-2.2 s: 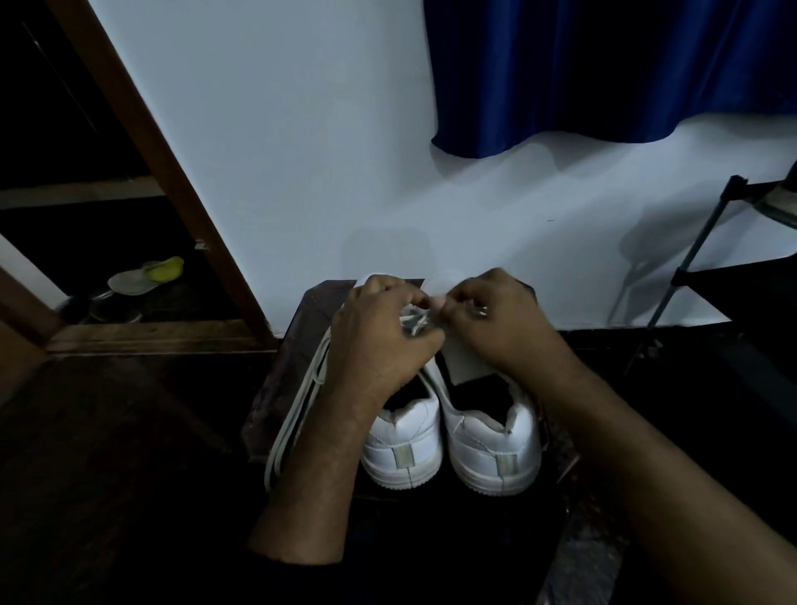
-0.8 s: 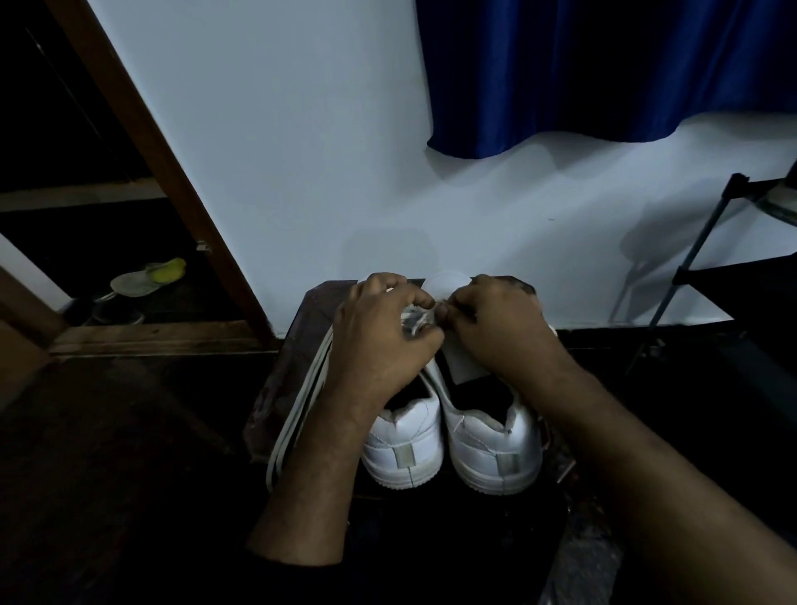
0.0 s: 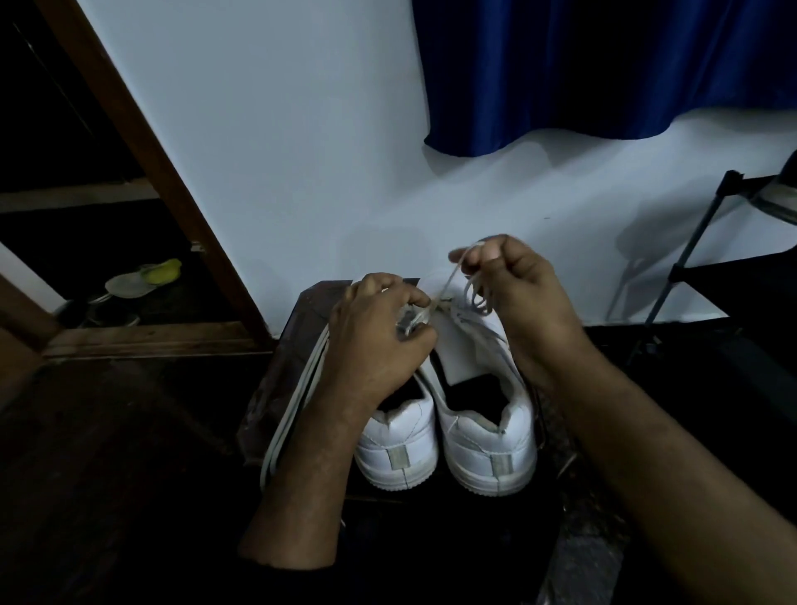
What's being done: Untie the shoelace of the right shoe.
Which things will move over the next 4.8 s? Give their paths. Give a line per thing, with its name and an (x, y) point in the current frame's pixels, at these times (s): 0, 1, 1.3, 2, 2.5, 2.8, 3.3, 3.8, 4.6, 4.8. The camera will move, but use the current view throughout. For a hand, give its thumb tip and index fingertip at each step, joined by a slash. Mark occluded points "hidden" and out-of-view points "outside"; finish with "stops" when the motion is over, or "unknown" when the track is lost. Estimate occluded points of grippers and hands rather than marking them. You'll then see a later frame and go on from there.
white shoelace: (466, 281) (457, 307) (410, 258) (440, 297) (447, 300) (437, 298) (449, 303) (400, 262) (379, 277) (363, 253)
left hand: (424, 325)/(427, 301) (439, 295)/(438, 306) (352, 226)/(353, 226) (405, 273)/(407, 297) (424, 288)/(422, 288) (404, 273)/(400, 299) (429, 290)/(416, 299) (377, 243)/(393, 265) (375, 268)/(388, 264) (374, 241)/(386, 244)
right hand: (484, 243)/(469, 264) (483, 321)/(476, 306) (482, 321)/(474, 305) (480, 322)/(472, 305) (479, 322)/(470, 305) (478, 323)/(469, 307) (482, 321)/(474, 305) (480, 322)/(471, 305) (478, 325)/(466, 312) (471, 322)/(454, 312)

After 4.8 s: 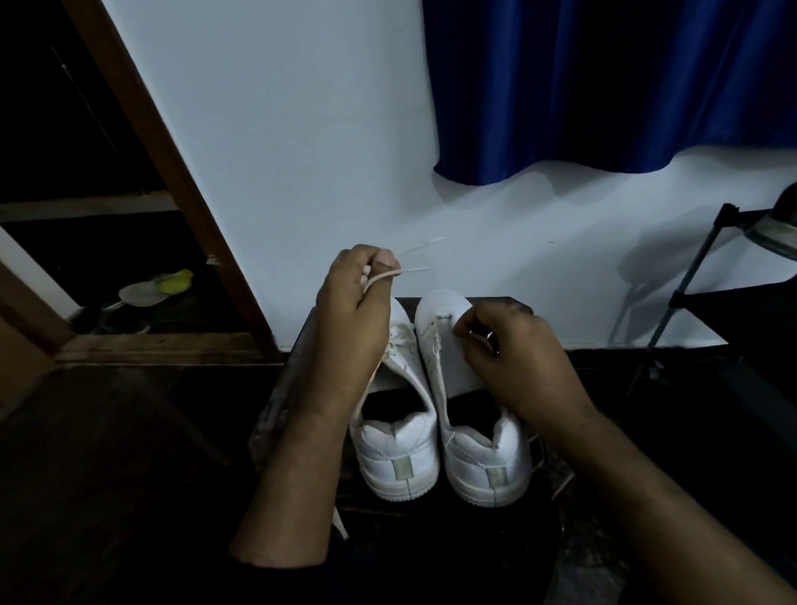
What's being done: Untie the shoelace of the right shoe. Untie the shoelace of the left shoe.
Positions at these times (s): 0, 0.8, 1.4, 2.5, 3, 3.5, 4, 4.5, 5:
white shoelace: (377, 276) (501, 278) (499, 329) hidden (508, 353) stops
white shoelace: (396, 342) (396, 342) (396, 342) (396, 342) (341, 367) (369, 351) (371, 363) (356, 367) (356, 371)
left hand: (388, 265)/(399, 269) (516, 251)/(511, 255) (490, 318)/(485, 277) (414, 362)/(410, 323) (347, 376)/(341, 349) (364, 354)/(366, 352) (385, 376)/(370, 370) (274, 299)/(264, 332) (376, 382)/(365, 352)
right hand: (476, 342)/(459, 332) (496, 304)/(507, 285) (504, 341)/(514, 309) (440, 348)/(446, 320) (381, 354)/(373, 338) (386, 345)/(387, 336) (389, 339)/(389, 358) (441, 270)/(452, 289) (357, 380)/(365, 341)

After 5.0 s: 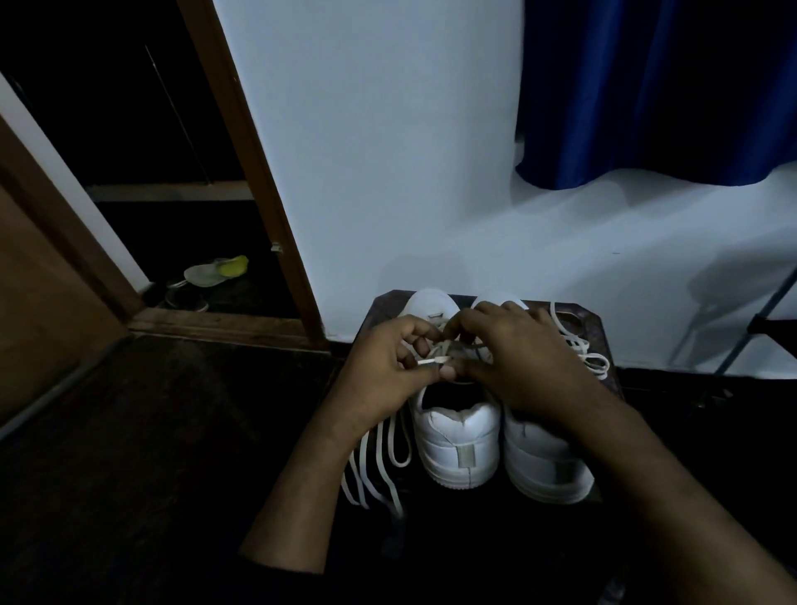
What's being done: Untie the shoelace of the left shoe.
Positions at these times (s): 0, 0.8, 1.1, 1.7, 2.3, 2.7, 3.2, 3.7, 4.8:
white shoelace: (433, 358) (433, 363) (440, 355) (431, 365) (435, 363) (436, 362) (455, 348) (429, 315) (380, 367)
left hand: (450, 371)/(441, 341) (436, 348)/(440, 351) (437, 348)/(438, 351) (434, 343)/(435, 347) (430, 349)/(431, 357) (440, 341)/(434, 351) (457, 359)/(439, 362) (408, 285)/(430, 317) (354, 280)/(363, 303)
right hand: (436, 366)/(442, 330) (441, 369)/(440, 333) (477, 322)/(475, 317) (448, 341)/(450, 335) (479, 322)/(482, 321) (458, 329)/(454, 330) (504, 241)/(496, 325) (489, 264)/(484, 292) (537, 277)/(522, 280)

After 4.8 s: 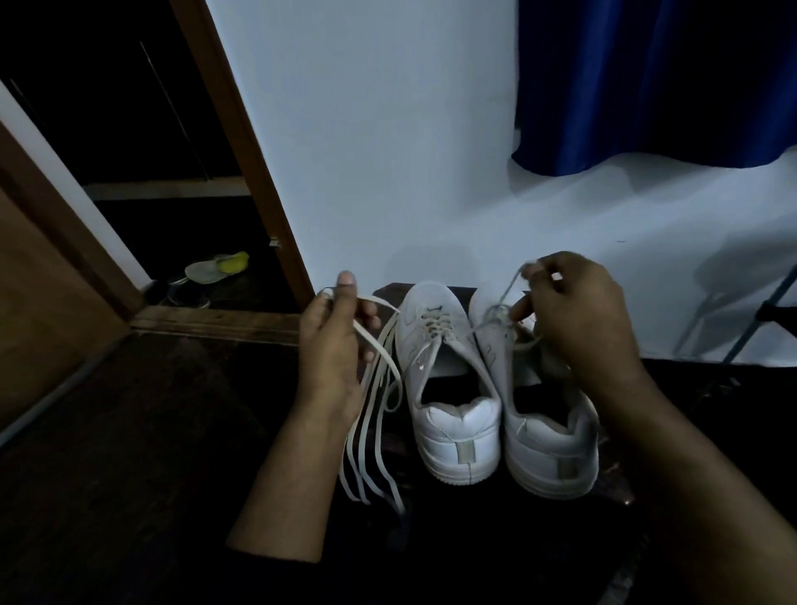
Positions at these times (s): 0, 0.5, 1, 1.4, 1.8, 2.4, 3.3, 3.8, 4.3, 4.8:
white shoelace: (380, 362) (432, 342) (438, 338) (445, 327) (424, 346) (438, 326) (412, 349) (451, 331) (438, 343) (434, 330)
left hand: (348, 273)/(358, 296) (454, 354)/(445, 310) (425, 357)/(443, 333) (455, 326)/(436, 338) (399, 291)/(403, 299) (414, 296)/(421, 302) (376, 288)/(374, 303) (447, 322)/(449, 329) (455, 348)/(454, 340) (439, 325)/(445, 333)
right hand: (537, 266)/(522, 269) (442, 337)/(443, 320) (467, 329)/(479, 333) (465, 325)/(479, 333) (467, 324)/(479, 329) (465, 322)/(470, 324) (467, 321)/(469, 328) (464, 318)/(467, 323) (459, 320)/(458, 327) (462, 317)/(472, 327)

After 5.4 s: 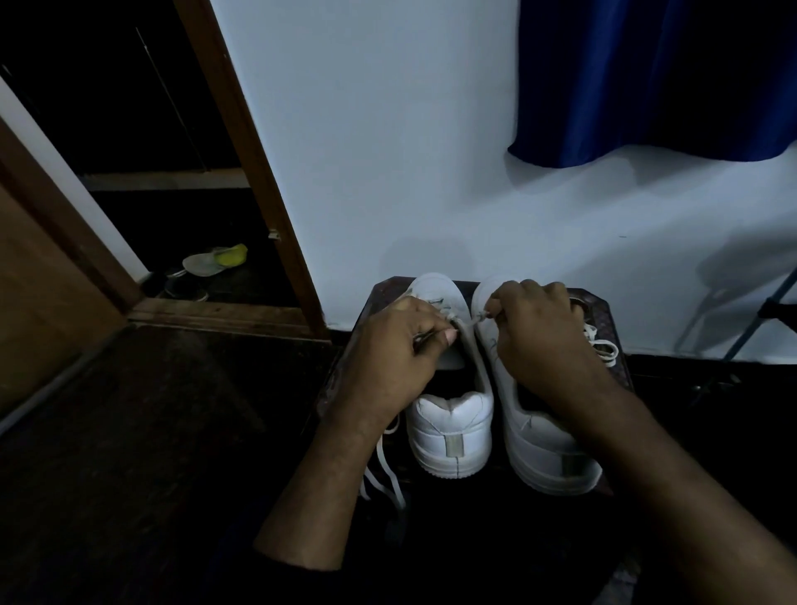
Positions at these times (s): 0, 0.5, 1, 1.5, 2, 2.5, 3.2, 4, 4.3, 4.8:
white shoelace: (451, 319) (451, 330) (459, 318) (456, 322) (443, 323) (451, 324) (456, 317) (435, 326) (430, 332) (391, 343)
left hand: (449, 332)/(455, 331) (480, 325)/(465, 306) (453, 320)/(454, 321) (453, 321)/(454, 324) (457, 326)/(459, 317) (458, 328)/(457, 322) (446, 312)/(450, 312) (446, 346)/(439, 325) (435, 339)/(435, 324) (361, 292)/(364, 296)
right hand: (504, 313)/(496, 304) (493, 308)/(483, 305) (462, 319)/(464, 309) (467, 319)/(460, 315) (463, 322)/(459, 320) (462, 324)/(466, 328) (470, 316)/(477, 326) (463, 308)/(469, 305) (451, 330)/(467, 331) (457, 322)/(463, 318)

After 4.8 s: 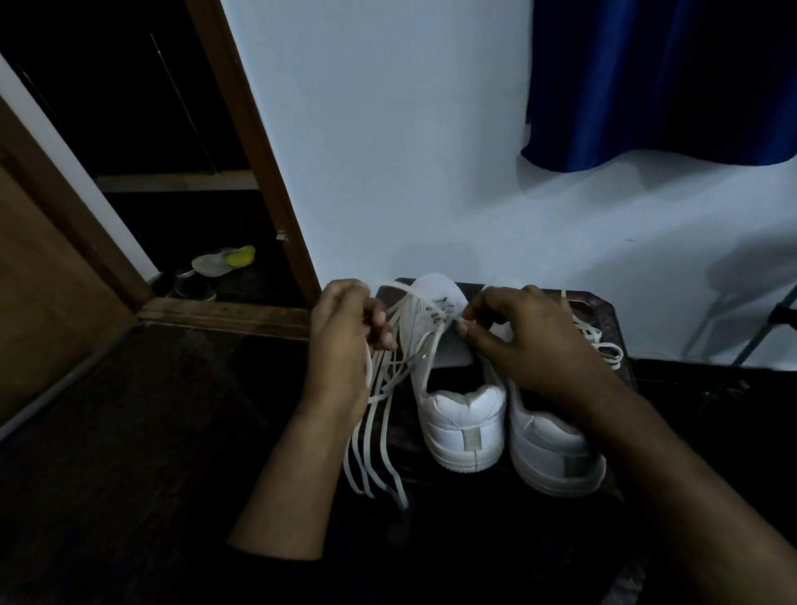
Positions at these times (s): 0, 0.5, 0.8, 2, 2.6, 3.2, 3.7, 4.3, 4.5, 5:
white shoelace: (396, 343) (439, 322) (440, 323) (450, 333) (464, 327) (477, 309) (428, 330) (456, 322) (454, 322) (436, 318)
left hand: (367, 293)/(369, 297) (435, 328)/(439, 326) (427, 327)/(434, 324) (423, 332)/(429, 328) (421, 332)/(432, 315) (415, 332)/(430, 317) (437, 332)/(442, 326) (443, 334)/(439, 332) (446, 334)/(446, 319) (421, 284)/(436, 308)
right hand: (462, 323)/(467, 319) (463, 312)/(468, 323) (453, 322)/(456, 313) (486, 266)/(479, 288) (511, 249)/(503, 279) (500, 252)/(493, 278) (442, 337)/(449, 323) (472, 321)/(480, 323) stops

